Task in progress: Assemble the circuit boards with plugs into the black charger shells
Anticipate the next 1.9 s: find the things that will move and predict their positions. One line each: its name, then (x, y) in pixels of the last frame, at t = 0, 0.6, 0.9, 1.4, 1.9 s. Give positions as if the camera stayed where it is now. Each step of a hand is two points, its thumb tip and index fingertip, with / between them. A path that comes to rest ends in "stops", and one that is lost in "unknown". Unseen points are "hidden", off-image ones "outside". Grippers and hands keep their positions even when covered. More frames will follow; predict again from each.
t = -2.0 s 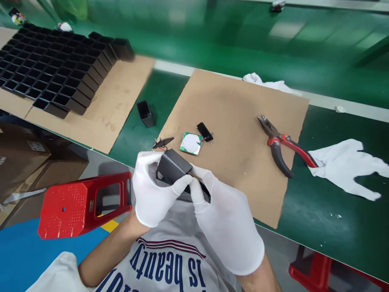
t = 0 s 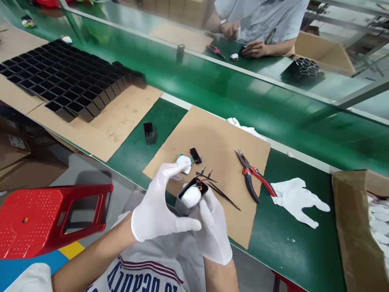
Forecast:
black charger shell: (190, 199) (175, 198) (182, 178) (203, 177) (213, 180)
circuit board with black plug: (192, 195) (181, 198) (192, 173) (213, 172) (224, 180)
left hand: (202, 221)/(189, 167) (184, 202)/(191, 180) (179, 174)/(182, 169) (203, 185)/(201, 167) (218, 201)/(217, 177)
right hand: (195, 194)/(185, 185) (182, 206)/(185, 181) (195, 172)/(188, 173) (225, 169)/(209, 168) (219, 188)/(227, 172)

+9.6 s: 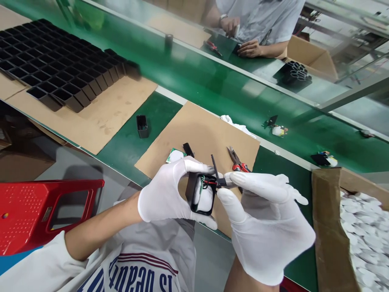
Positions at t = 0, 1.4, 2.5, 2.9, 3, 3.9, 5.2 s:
black charger shell: (198, 193) (184, 183) (179, 190) (181, 200) (181, 199) (203, 123) (213, 124)
circuit board with black plug: (205, 195) (197, 185) (198, 190) (196, 203) (197, 202) (195, 133) (195, 133)
left hand: (219, 233)/(209, 175) (197, 187)/(198, 171) (197, 214)/(200, 174) (194, 218)/(195, 186) (191, 216)/(193, 185) (213, 137)/(214, 108) (220, 140)/(225, 109)
right hand: (213, 185)/(232, 175) (190, 189)/(202, 170) (206, 204)/(218, 186) (183, 208)/(197, 183) (186, 206)/(198, 186) (235, 127)/(237, 135) unknown

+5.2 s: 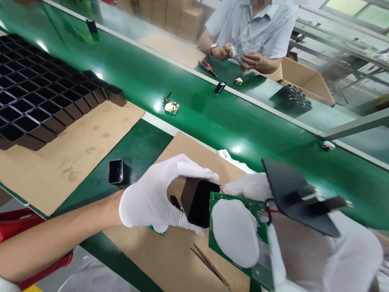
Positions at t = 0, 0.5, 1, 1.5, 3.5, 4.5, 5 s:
black charger shell: (199, 201) (191, 199) stops
circuit board with black plug: hidden hidden (211, 210) (209, 209) (209, 209) (206, 205) (206, 203)

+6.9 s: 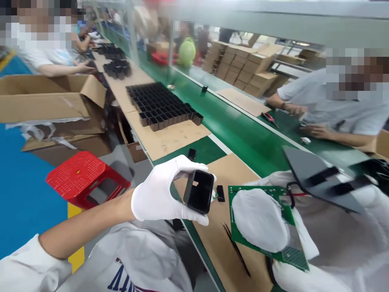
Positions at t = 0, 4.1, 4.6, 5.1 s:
black charger shell: (199, 191) (149, 177) stops
left hand: (212, 232)/(210, 174) (158, 199)/(164, 156) (160, 197)/(164, 159) (161, 200)/(164, 159)

